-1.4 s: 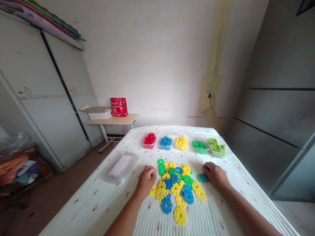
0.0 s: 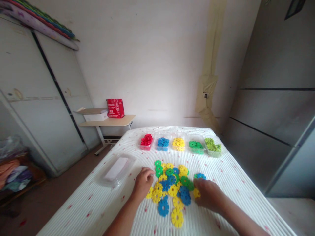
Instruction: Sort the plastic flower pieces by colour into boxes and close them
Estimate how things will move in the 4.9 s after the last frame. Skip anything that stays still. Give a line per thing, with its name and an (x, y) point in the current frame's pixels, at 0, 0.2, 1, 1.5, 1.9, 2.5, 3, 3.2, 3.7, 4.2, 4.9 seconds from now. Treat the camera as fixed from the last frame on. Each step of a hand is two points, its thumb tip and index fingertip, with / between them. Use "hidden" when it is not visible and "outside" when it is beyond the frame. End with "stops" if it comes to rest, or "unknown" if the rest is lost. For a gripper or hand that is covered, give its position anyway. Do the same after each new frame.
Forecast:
yellow plastic flower piece: (197, 193) (195, 181) hidden hidden hidden hidden hidden hidden hidden hidden hidden
left hand: (150, 177)/(155, 175) (151, 177)/(155, 174) (150, 177)/(155, 175) (150, 177)/(155, 173) (151, 177)/(156, 168) (151, 177)/(157, 168) (152, 178)/(157, 169) (153, 173)/(157, 167) (171, 169)/(172, 163) (170, 169)/(171, 165) (163, 172)/(166, 167)
right hand: (201, 199)/(195, 188) (199, 183)/(194, 177) (192, 154)/(193, 158) (201, 165)/(201, 169) stops

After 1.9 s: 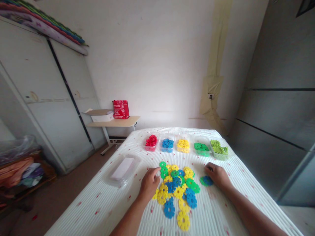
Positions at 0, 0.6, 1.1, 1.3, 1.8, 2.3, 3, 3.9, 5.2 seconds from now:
yellow plastic flower piece: (175, 168) (175, 168) (175, 168) (175, 168) (176, 167) (176, 167) (169, 168) (181, 134) hidden
left hand: (157, 178)/(161, 169) (157, 178)/(162, 170) (157, 179)/(162, 171) (159, 174)/(163, 169) (176, 170)/(177, 164) (175, 170)/(176, 166) (168, 174)/(171, 169) (182, 139)/(182, 131) (150, 177)/(156, 175)
right hand: (207, 168)/(207, 172) (206, 168)/(206, 172) (207, 167)/(207, 171) (207, 168)/(206, 171) (207, 168)/(207, 172) (207, 168)/(207, 172) (207, 168)/(207, 172) (207, 168)/(207, 172) (186, 172)/(189, 167)

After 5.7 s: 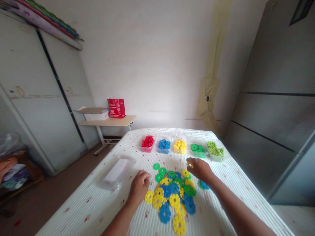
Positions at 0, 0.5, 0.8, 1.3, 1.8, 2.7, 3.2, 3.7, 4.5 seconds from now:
yellow plastic flower piece: (190, 164) (184, 172) (184, 150) hidden hidden hidden hidden hidden hidden
green plastic flower piece: (156, 167) (156, 167) (156, 167) (156, 167) (156, 167) (157, 166) (162, 170) (174, 157) hidden
green plastic flower piece: (162, 171) (162, 171) (162, 171) (162, 171) (162, 171) (162, 171) (163, 171) (174, 156) hidden
left hand: (146, 180)/(151, 178) (146, 180)/(151, 178) (146, 180)/(152, 179) (146, 180)/(151, 179) (146, 180)/(152, 179) (156, 170)/(159, 167) (163, 174)/(165, 172) (173, 161)/(175, 154) (158, 168)/(161, 166)
right hand: (190, 167)/(187, 161) (185, 174)/(184, 170) (184, 150)/(182, 147) (193, 164)/(190, 164) (202, 180)/(194, 178) (202, 176)/(197, 177) (201, 176)/(197, 177) (209, 171)/(205, 169) (195, 170)/(193, 169)

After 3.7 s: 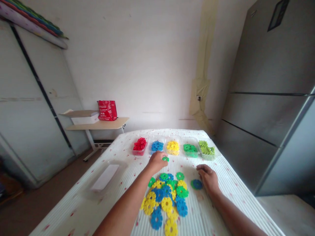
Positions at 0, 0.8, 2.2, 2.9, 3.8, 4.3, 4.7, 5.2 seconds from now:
green plastic flower piece: (180, 176) (180, 176) (185, 156) hidden hidden hidden hidden hidden
blue plastic flower piece: (197, 184) (197, 184) (197, 184) (196, 183) (195, 184) (167, 171) (167, 176) hidden
left hand: (165, 163)/(167, 156) (149, 172)/(153, 170) (140, 178)/(144, 178) stops
right hand: (200, 171)/(197, 169) (186, 171)/(185, 170) (185, 160)/(184, 155) (199, 187)/(190, 181) (197, 189)/(190, 184) (166, 176)/(162, 171) (166, 183)/(161, 175) (166, 183)/(162, 174)

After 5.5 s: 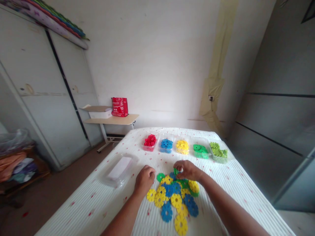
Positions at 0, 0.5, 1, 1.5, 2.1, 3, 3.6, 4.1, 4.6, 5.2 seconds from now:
green plastic flower piece: (176, 171) (184, 157) hidden hidden hidden hidden hidden hidden hidden hidden
green plastic flower piece: (160, 177) (160, 177) (160, 177) (160, 175) (162, 172) (178, 186) (202, 148) hidden hidden hidden
yellow plastic flower piece: (194, 186) (194, 186) (194, 186) (194, 186) (202, 182) (201, 179) (201, 179) (202, 179) (194, 174) hidden
green plastic flower piece: (194, 192) (194, 192) (194, 192) (194, 192) (194, 192) (181, 187) (202, 148) hidden hidden hidden
left hand: (152, 174)/(155, 173) (152, 173)/(156, 174) (155, 177)/(158, 171) (156, 178)/(157, 176) (160, 172)/(160, 172) (175, 186)/(173, 177) (176, 190)/(182, 183) (171, 191)/(176, 188) (157, 180)/(159, 182) (150, 178)/(156, 173)
right hand: (179, 178)/(175, 171) (185, 161)/(182, 154) (200, 169)/(196, 169) (202, 176)/(197, 175) (200, 184)/(196, 184) (185, 196)/(180, 184) (200, 149)/(200, 142) (201, 185)/(197, 173) (195, 176)/(192, 170) (191, 165)/(190, 165)

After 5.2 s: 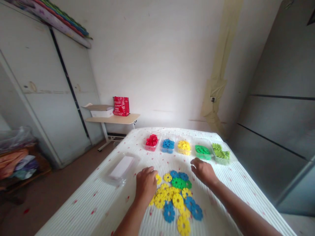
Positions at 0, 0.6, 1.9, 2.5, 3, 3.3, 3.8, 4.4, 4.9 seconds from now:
blue plastic flower piece: (174, 174) (175, 172) (184, 177) (169, 143) hidden hidden hidden hidden hidden
blue plastic flower piece: hidden hidden hidden (181, 176) (181, 176) (180, 176) (174, 171) (170, 175) (173, 172)
left hand: (153, 178)/(159, 174) (173, 174)/(173, 170) (182, 178)/(183, 175) (169, 139)/(167, 137) (149, 171)/(153, 169) (144, 176)/(147, 174) stops
right hand: (194, 166)/(192, 166) (201, 172)/(200, 176) (201, 172)/(200, 175) (201, 172)/(200, 176) (201, 171)/(199, 175) (184, 174)/(180, 170) (176, 174)/(171, 169) (172, 183)/(168, 177) (174, 179)/(173, 175)

